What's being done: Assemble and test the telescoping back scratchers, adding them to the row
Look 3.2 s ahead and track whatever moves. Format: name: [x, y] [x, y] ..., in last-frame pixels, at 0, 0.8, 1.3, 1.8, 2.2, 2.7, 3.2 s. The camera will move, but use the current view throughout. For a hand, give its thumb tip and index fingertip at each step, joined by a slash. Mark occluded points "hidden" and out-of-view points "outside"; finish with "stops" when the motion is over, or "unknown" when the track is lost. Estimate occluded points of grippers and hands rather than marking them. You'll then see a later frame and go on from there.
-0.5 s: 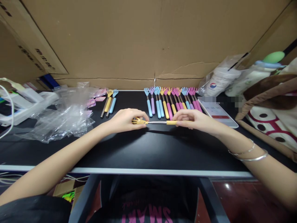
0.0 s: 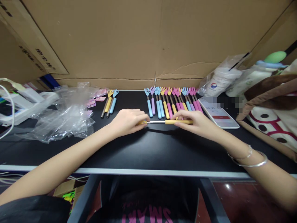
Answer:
left hand: [146, 123]/[145, 122] [150, 126]/[150, 124] [152, 126]/[151, 124] [151, 127]/[150, 124] stops
right hand: [175, 124]/[172, 121] [172, 127]/[171, 123] [172, 128]/[167, 124] [172, 128]/[169, 125] [171, 129]/[171, 126] stops

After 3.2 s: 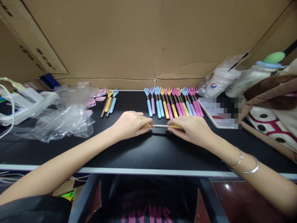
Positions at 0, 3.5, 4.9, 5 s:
yellow telescoping back scratcher: [163, 126] [160, 93] [166, 99] [167, 99]
left hand: [151, 127]/[149, 125] [70, 86]/[65, 79] [97, 93]/[93, 87] [100, 93]/[96, 88]

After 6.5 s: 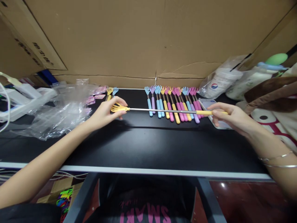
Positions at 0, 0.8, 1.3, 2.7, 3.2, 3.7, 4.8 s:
yellow telescoping back scratcher: [169, 111] [170, 114] [170, 124] [167, 113] [160, 109] [163, 96] [162, 99]
left hand: [126, 112]/[123, 107] [131, 116]/[132, 110] [141, 128]/[148, 124] [102, 110]/[109, 107] [72, 107]/[75, 103] [59, 85]/[64, 84] [86, 94]/[85, 91]
right hand: [211, 113]/[207, 111] [205, 117]/[202, 113] [191, 125]/[186, 122] [231, 120]/[239, 127] unknown

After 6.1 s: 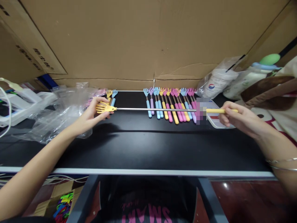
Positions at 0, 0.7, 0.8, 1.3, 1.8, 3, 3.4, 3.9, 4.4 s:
yellow telescoping back scratcher: [167, 110] [169, 116] [171, 118] [171, 121] [168, 111] [161, 101] [165, 103] [167, 108] [169, 115]
left hand: [109, 112]/[108, 104] [127, 122]/[128, 115] [132, 124]/[133, 117] [143, 128]/[145, 119] [113, 112]/[114, 105] [64, 98]/[61, 91] [75, 103]/[75, 97] [93, 108]/[98, 100] [110, 116]/[114, 109]
right hand: [223, 110]/[225, 114] [206, 117]/[199, 116] [203, 119]/[196, 117] [193, 122]/[184, 118] [221, 117]/[217, 115] [252, 111]/[255, 114] [252, 111]/[256, 111] [236, 115]/[239, 113] [226, 118]/[225, 115]

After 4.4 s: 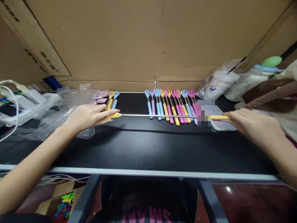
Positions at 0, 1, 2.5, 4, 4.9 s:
yellow telescoping back scratcher: [170, 116] [165, 123] [162, 107] [167, 126] [171, 114]
left hand: [111, 117]/[116, 110] [132, 121]/[132, 115] [78, 106]/[75, 101] [145, 127]/[145, 122] [112, 115]/[111, 109]
right hand: [227, 119]/[226, 117] [197, 127]/[199, 125] [243, 115]/[248, 116] [185, 129]/[187, 128] [231, 119]/[238, 122]

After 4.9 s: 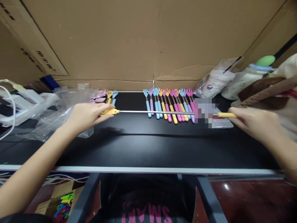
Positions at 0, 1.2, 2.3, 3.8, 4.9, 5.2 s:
yellow telescoping back scratcher: [169, 113] [164, 109] [165, 122] [163, 108] [171, 119] [170, 121]
left hand: [111, 114]/[109, 108] [84, 108]/[82, 104] [139, 124]/[137, 121] [80, 107]/[75, 103] [137, 120]/[134, 117] [144, 123]/[141, 120]
right hand: [227, 117]/[234, 120] [242, 114]/[243, 113] [189, 124]/[191, 123] [240, 116]/[241, 113] [197, 122]/[200, 123] [190, 125]/[191, 124]

